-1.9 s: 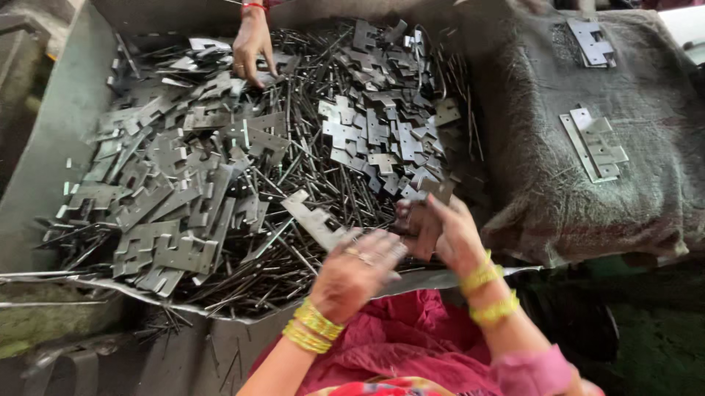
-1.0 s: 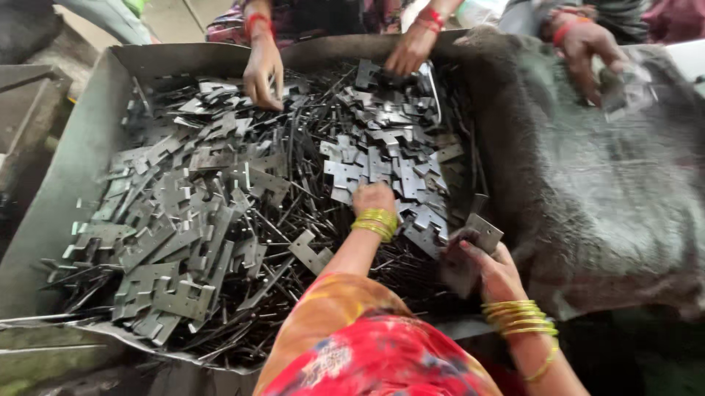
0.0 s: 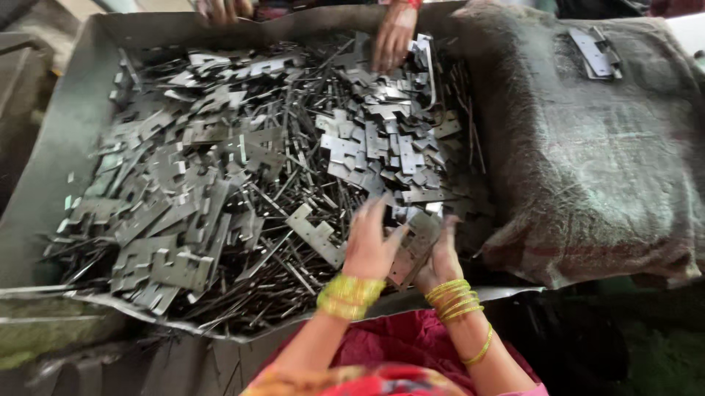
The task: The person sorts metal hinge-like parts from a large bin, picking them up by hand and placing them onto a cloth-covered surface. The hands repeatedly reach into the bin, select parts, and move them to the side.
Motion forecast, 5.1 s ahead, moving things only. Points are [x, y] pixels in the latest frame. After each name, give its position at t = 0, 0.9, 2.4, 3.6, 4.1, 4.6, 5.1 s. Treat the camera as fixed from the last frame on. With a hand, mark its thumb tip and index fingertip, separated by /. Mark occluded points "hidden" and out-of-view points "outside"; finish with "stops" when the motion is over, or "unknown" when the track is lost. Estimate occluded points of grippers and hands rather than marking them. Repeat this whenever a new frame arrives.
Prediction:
notched metal hinge leaf: [415, 247] [505, 188] [591, 146] stops
notched metal hinge leaf: [316, 233] [308, 215] [424, 210] [390, 220] [482, 182] [648, 162] [648, 162]
notched metal hinge leaf: hidden hidden hidden hidden hidden [395, 188] [382, 220]
left hand: [410, 232]/[396, 201] [342, 224]/[339, 216] [380, 179]/[376, 173] [375, 240]/[373, 233] [285, 156]/[284, 161] [361, 195]/[369, 182] [338, 210]/[338, 204]
right hand: [445, 218]/[415, 216] [500, 221]/[509, 206] [410, 221]/[409, 222] [401, 211]/[407, 194] [491, 210]/[497, 197] [512, 201]/[515, 170] [395, 228]/[397, 229]

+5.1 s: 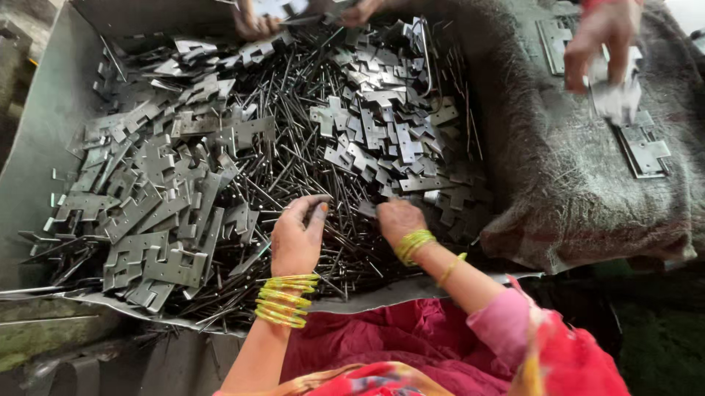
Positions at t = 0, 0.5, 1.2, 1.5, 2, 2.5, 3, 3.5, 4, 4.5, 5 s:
notched metal hinge leaf: [371, 208] [484, 196] [474, 229] [443, 232] [387, 226] [368, 246] [583, 147] [585, 153] [585, 153] [585, 153] hidden
notched metal hinge leaf: hidden hidden [385, 219] [392, 224] [373, 233] [369, 244] [582, 146] [585, 153] [585, 153] [585, 153] hidden
notched metal hinge leaf: hidden hidden hidden hidden hidden hidden [313, 202] [401, 210] [365, 193] [581, 174] [447, 215]
left hand: [325, 202]/[324, 195] [407, 183]/[391, 189] [355, 177]/[345, 186] [369, 210]/[367, 209] [383, 246]/[369, 232] [294, 214]/[289, 211] [303, 206]/[297, 201] [364, 209]/[358, 189] [339, 197]/[339, 191] [430, 203]/[422, 204] [396, 178]/[394, 167]
right hand: [386, 213]/[387, 214] [488, 178]/[479, 179] [470, 213]/[465, 206] [439, 221]/[432, 210] [387, 221]/[382, 216] [394, 246]/[392, 234] [582, 155]/[617, 145] [399, 196]/[389, 187] [376, 201]/[377, 202] [554, 159]/[548, 158] [438, 202]/[427, 199]

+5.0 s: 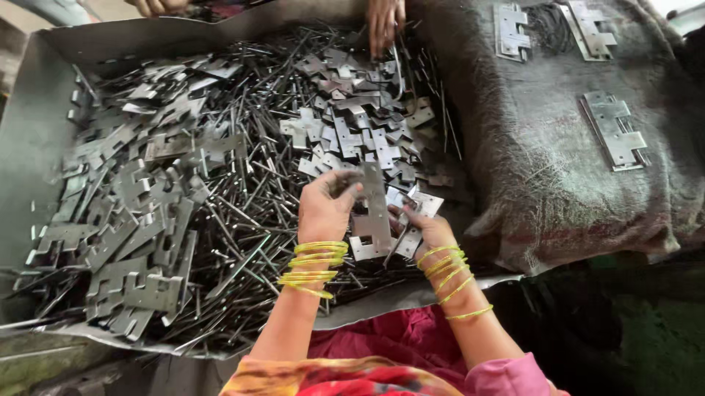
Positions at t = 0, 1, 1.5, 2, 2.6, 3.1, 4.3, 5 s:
notched metal hinge leaf: [414, 220] [378, 253] [542, 147] [541, 160] [541, 160] hidden hidden hidden
notched metal hinge leaf: [372, 205] [378, 253] [542, 147] [541, 160] [541, 160] hidden hidden hidden
notched metal hinge leaf: hidden hidden hidden hidden [402, 234] [380, 217] [372, 262] [287, 275]
notched metal hinge leaf: hidden hidden hidden hidden hidden [217, 288] [166, 300] [166, 300]
left hand: [359, 187]/[358, 176] [374, 240]/[378, 224] [365, 238]/[365, 241] [326, 218]/[324, 207] [392, 205]/[385, 200] [281, 266]/[279, 264] [325, 243]/[316, 238] [327, 274]/[328, 272]
right hand: [409, 206]/[400, 204] [408, 235]/[403, 206] [505, 163]/[537, 143] [412, 222]/[412, 220] [419, 250]/[412, 242] [398, 230]/[399, 228] [383, 225]/[370, 223] [343, 237]/[348, 208]

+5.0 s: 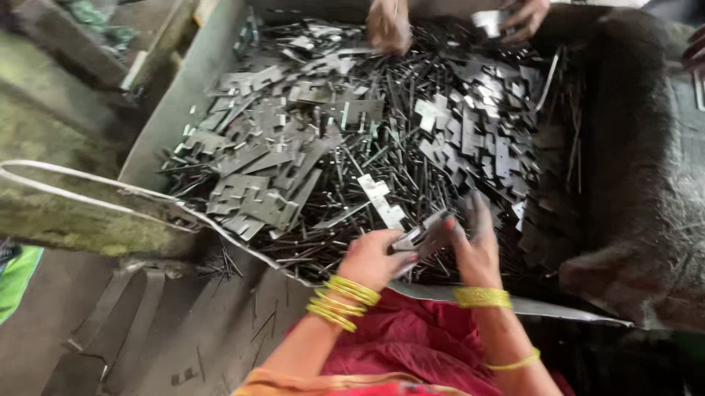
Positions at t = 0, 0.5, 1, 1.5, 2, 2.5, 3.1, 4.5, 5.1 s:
notched metal hinge leaf: [421, 236] [554, 181] outside outside outside outside outside hidden hidden
notched metal hinge leaf: [382, 201] [382, 201] [382, 201] [382, 201] [360, 191] [381, 195] [448, 235] outside outside
notched metal hinge leaf: hidden hidden [475, 256] [413, 216] [504, 203] [434, 210] [441, 247] outside outside
notched metal hinge leaf: hidden hidden hidden hidden hidden hidden hidden [426, 217] [438, 206]
left hand: [411, 258]/[409, 257] [266, 202]/[255, 198] [467, 229]/[466, 225] [362, 200]/[360, 196] [389, 215]/[385, 202] [374, 210]/[368, 197] [426, 216]/[423, 203] [414, 195]/[420, 177] [395, 176]/[392, 176]
right hand: [440, 228]/[453, 202] [570, 207]/[578, 199] [489, 230]/[472, 225] [411, 215]/[424, 207] [484, 204]/[484, 197] [426, 217]/[434, 210] [455, 220]/[430, 217] [541, 222]/[575, 197] [446, 226]/[446, 220]

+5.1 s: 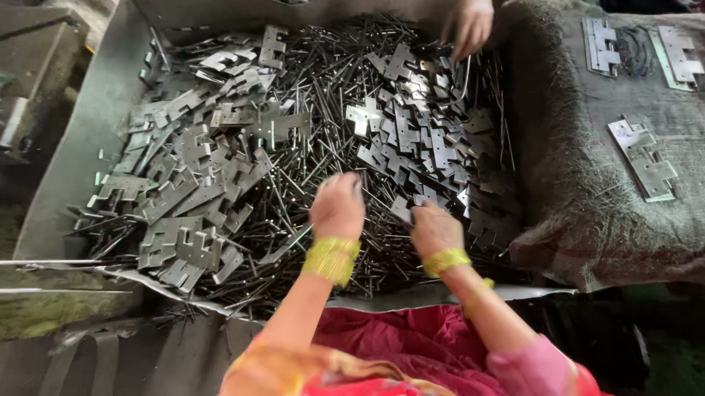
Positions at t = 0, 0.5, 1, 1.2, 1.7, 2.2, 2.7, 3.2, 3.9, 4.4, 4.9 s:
notched metal hinge leaf: [404, 209] [541, 211] [427, 247] [420, 269] [378, 266] [581, 158] [647, 160] [647, 160] [647, 160] hidden hidden
notched metal hinge leaf: hidden [386, 185] [409, 241] [420, 269] [378, 266] [581, 158] [647, 160] [647, 160] [647, 160] hidden hidden
notched metal hinge leaf: hidden hidden hidden hidden hidden hidden [396, 221] [485, 215] [621, 204] [430, 264] [380, 264]
notched metal hinge leaf: hidden hidden hidden hidden hidden hidden hidden hidden [441, 206] [412, 257] [369, 263]
left hand: [357, 185]/[355, 184] [367, 190]/[358, 176] [397, 250]/[385, 224] [407, 270]/[395, 251] [369, 261]/[372, 246] [253, 157]/[255, 162] [375, 190]/[364, 162] [354, 211]/[349, 202] [427, 207]/[425, 208] [399, 215]/[394, 208] [375, 231]/[362, 218]
right hand: [418, 225]/[417, 219] [523, 196]/[508, 199] [430, 221]/[416, 226] [420, 229]/[411, 227] [404, 253]/[404, 227] [576, 175]/[595, 169] [397, 243]/[410, 200] [397, 203]/[407, 200] [587, 188]/[573, 183] [421, 239]/[408, 241] [394, 223]/[384, 223]

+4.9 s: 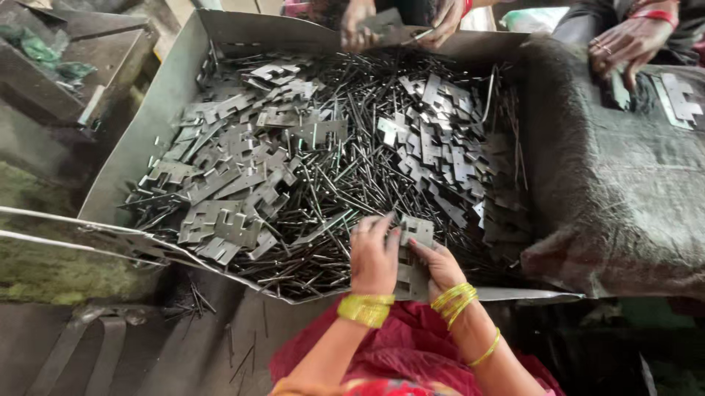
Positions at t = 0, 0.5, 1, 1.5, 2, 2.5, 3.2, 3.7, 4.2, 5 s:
notched metal hinge leaf: [415, 255] [376, 235] [553, 185] [678, 195] [678, 195] [678, 195] [678, 195] hidden hidden hidden
notched metal hinge leaf: [405, 253] [376, 235] [553, 185] [678, 195] [678, 195] [678, 195] [678, 195] hidden hidden hidden
notched metal hinge leaf: hidden hidden hidden [460, 247] [428, 226] [459, 223] [457, 267] [424, 239] [486, 214] [668, 207]
notched metal hinge leaf: hidden hidden hidden hidden hidden [416, 167] [424, 232] [424, 239] [486, 214] [668, 207]
left hand: [406, 233]/[394, 221] [375, 255]/[376, 247] [284, 199]/[276, 175] [439, 217]/[451, 204] [399, 211]/[396, 201] [410, 180]/[400, 182] [407, 234]/[404, 221] [408, 250]/[406, 243] [269, 233]/[258, 232] [412, 259]/[405, 243]
right hand: [420, 233]/[409, 232] [394, 227]/[404, 200] [553, 210]/[558, 205] [454, 250]/[452, 228] [440, 240]/[442, 238] [463, 239]/[467, 234] [455, 246]/[447, 244] [431, 229]/[436, 223] [493, 224]/[501, 222] [448, 228]/[443, 216]

